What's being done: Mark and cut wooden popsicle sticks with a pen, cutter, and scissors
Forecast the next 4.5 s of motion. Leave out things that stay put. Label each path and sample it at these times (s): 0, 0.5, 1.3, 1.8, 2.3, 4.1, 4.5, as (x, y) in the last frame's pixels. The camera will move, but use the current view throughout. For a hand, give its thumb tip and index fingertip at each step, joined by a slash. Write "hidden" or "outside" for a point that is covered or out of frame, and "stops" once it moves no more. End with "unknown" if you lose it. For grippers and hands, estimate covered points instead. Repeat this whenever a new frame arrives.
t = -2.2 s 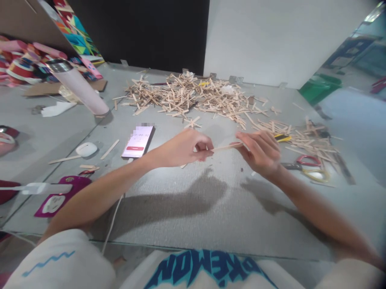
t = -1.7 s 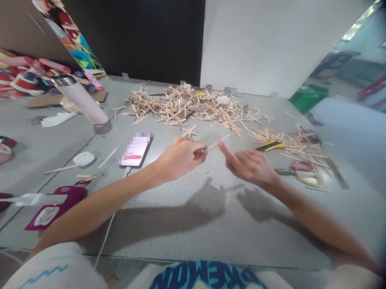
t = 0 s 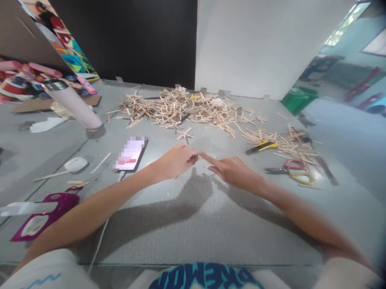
wooden popsicle stick: (200, 155) (206, 162) (209, 176) (209, 176) (210, 177) (205, 173) (206, 175)
wooden popsicle stick: (177, 175) (177, 175) (188, 165) (206, 142) (207, 138) stops
left hand: (193, 158)/(188, 167) (196, 162)/(194, 169) (181, 165)/(181, 170) (192, 147)/(197, 146) (194, 173)/(197, 176) (188, 186)/(200, 183) (189, 187)/(199, 183)
right hand: (212, 166)/(205, 154) (216, 164)/(214, 163) (224, 175)/(225, 177) (229, 171)/(234, 179) (270, 141)/(259, 133) (229, 135)/(221, 135) (188, 117)/(185, 122)

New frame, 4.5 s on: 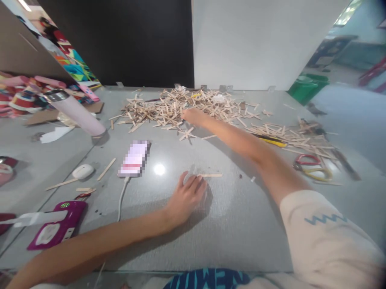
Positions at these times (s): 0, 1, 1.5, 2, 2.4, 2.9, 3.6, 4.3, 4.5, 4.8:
wooden popsicle stick: (210, 175) (210, 175) (210, 176) (216, 179) (218, 182) (215, 186) (211, 180) stops
black pen: hidden (210, 118) (222, 148) (242, 154) (237, 162) (237, 162) (230, 170) stops
left hand: (194, 189)/(205, 184) (194, 189)/(205, 183) (195, 189)/(209, 179) (210, 193)/(215, 182) (209, 195)/(219, 187) (205, 195)/(216, 191) (207, 195)/(214, 195) (205, 196)/(216, 191) stops
right hand: (189, 117)/(186, 121) (215, 117)/(215, 117) (219, 149)/(222, 149) (220, 157)/(226, 158) (216, 171)/(223, 169) (214, 171)/(225, 173) (206, 174)/(220, 180) stops

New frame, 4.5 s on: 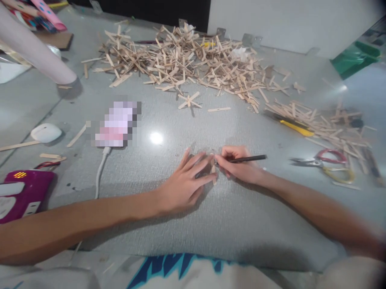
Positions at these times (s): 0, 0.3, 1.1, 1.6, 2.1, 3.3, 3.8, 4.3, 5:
wooden popsicle stick: (213, 168) (213, 167) (213, 168) (212, 167) (213, 168) (212, 158) stops
left hand: (202, 183)/(217, 178) (203, 183)/(217, 175) (203, 184)/(214, 172) (199, 183)/(213, 172) (199, 182)/(212, 173) (202, 182)/(218, 170) (197, 180)/(214, 170) stops

